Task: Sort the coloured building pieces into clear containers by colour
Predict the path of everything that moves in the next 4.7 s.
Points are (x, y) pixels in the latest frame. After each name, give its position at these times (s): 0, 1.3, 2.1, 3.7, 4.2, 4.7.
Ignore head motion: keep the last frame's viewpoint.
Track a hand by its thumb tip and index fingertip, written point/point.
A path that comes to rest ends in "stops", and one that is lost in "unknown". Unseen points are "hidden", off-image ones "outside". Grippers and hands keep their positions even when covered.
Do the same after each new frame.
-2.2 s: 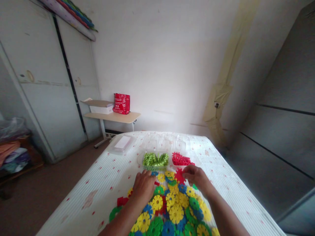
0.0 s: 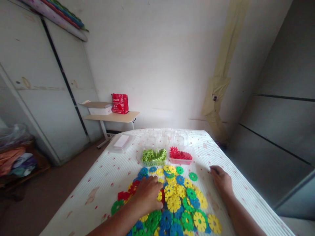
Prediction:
red flower-shaped disc: (134, 187) (134, 187) (149, 182) hidden hidden hidden
bunch of red building pieces: hidden (116, 218) (116, 218) (106, 209) (102, 206) (102, 209)
left hand: (160, 205)/(161, 192) (141, 164)/(143, 164) (150, 175)/(152, 173) (109, 211)/(112, 202) (106, 208)/(108, 204) (107, 213)/(106, 198)

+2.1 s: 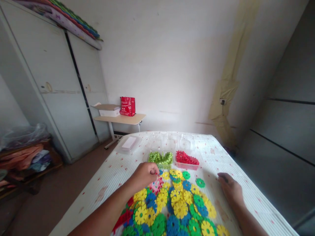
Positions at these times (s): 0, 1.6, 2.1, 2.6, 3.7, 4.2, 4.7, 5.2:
bunch of red building pieces: (123, 220) (114, 208) (111, 205) (110, 208) (125, 198) (121, 195) (137, 182) (189, 151)
left hand: (157, 177)/(159, 176) (117, 211)/(120, 202) (114, 207)/(116, 203) (115, 213)/(114, 198) (129, 200)/(131, 194) (129, 195)/(129, 194) (142, 187)/(145, 182) (193, 147)/(191, 144)

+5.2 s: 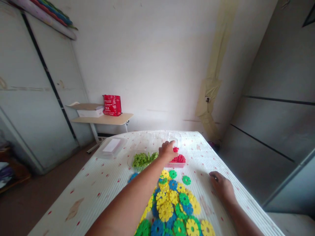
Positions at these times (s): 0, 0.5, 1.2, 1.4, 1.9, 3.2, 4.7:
red flower-shaped disc: hidden hidden hidden hidden (179, 216) (178, 159) hidden
pile of mixed coloured discs: (168, 207) (168, 207) (151, 218) (151, 219) (154, 216) (162, 209) (157, 220)
left hand: (178, 145)/(177, 142) (140, 187)/(146, 181) (119, 228)/(128, 214) (114, 218)/(124, 206) outside (120, 218)/(123, 202) outside/(127, 199)
right hand: (212, 177)/(209, 177) (212, 177)/(210, 176) outside/(154, 209) (174, 221)/(166, 203) (195, 201)/(190, 190) (179, 154)/(179, 155) (189, 187)/(188, 175)

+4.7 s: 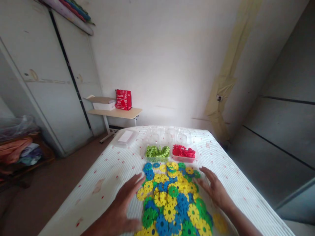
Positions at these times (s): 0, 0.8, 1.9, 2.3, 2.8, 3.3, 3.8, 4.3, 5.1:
pile of mixed coloured discs: (171, 202) (166, 199) (168, 193) stops
bunch of yellow flower discs: hidden (190, 170) (185, 164) (190, 170) (190, 171) (216, 223) (218, 225) (195, 224) (194, 228)
bunch of yellow flower discs: hidden hidden hidden (152, 179) (150, 179) (144, 184) (143, 200) (143, 201) (139, 201)
left hand: (142, 222)/(144, 182) (156, 215)/(164, 188) (151, 183)/(157, 180) (149, 180)/(152, 180) (148, 181)/(151, 179) (143, 185)/(147, 184) (138, 201)/(149, 190) (139, 201)/(148, 197) (140, 198)/(144, 198)
right hand: (199, 180)/(198, 169) (173, 194)/(171, 181) (186, 163)/(183, 163) (194, 169)/(190, 167) (191, 170)/(191, 170) (229, 233)/(217, 223) (225, 235)/(213, 222) (202, 235)/(187, 214) (197, 230)/(199, 226)

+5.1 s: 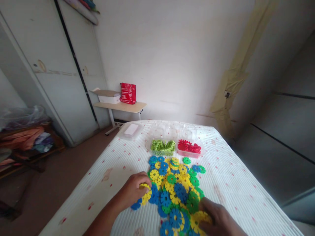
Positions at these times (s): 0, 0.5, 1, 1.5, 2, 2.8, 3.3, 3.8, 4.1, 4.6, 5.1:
bunch of yellow flower discs: (201, 221) (203, 210) (202, 210) (203, 201) (194, 133) (193, 133) (193, 133) hidden hidden hidden hidden
bunch of yellow flower discs: (145, 192) (144, 195) (144, 197) (148, 185) (144, 173) (182, 137) (191, 132) hidden hidden hidden hidden
bunch of yellow flower discs: hidden hidden hidden hidden hidden hidden hidden (182, 170) (183, 170) (193, 168) (186, 174)
left hand: (146, 189)/(150, 189) (138, 196)/(151, 191) (133, 200)/(147, 192) (147, 189)/(145, 184) (145, 170)/(144, 164) (184, 134)/(183, 133) (174, 139)/(174, 139) (145, 173)/(147, 172) (145, 175)/(148, 174) (150, 180)/(157, 171) (151, 181)/(156, 172)
right hand: (203, 223)/(205, 219) (199, 216)/(200, 209) (199, 216)/(200, 208) (201, 199)/(200, 192) (192, 131)/(194, 131) (216, 160)/(213, 159) (217, 159)/(214, 159) (185, 172)/(181, 167) (186, 173)/(182, 167) (195, 168)/(193, 167) (194, 180)/(180, 170)

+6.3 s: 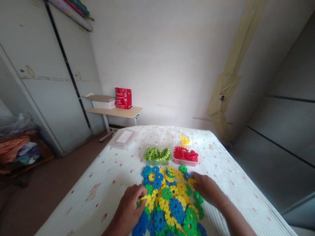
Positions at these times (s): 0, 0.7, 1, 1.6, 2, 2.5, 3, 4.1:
bunch of yellow flower discs: (192, 181) (181, 186) (181, 186) (184, 174) (184, 140) stops
bunch of yellow flower discs: (145, 198) (151, 203) (153, 198) (153, 197) (153, 198) (153, 198) (154, 200) (152, 182)
left hand: (142, 200)/(145, 199) (148, 201)/(156, 196) (148, 202)/(156, 196) (148, 205)/(156, 191) (151, 206)/(155, 193) (148, 208)/(159, 192) (147, 209)/(159, 194) (154, 186)/(155, 181)
right hand: (197, 184)/(191, 182) (186, 191)/(178, 183) (184, 193)/(180, 183) (186, 178)/(185, 173) (189, 141)/(191, 137) (221, 168)/(220, 168) (223, 173)/(221, 173) (222, 173)/(219, 173)

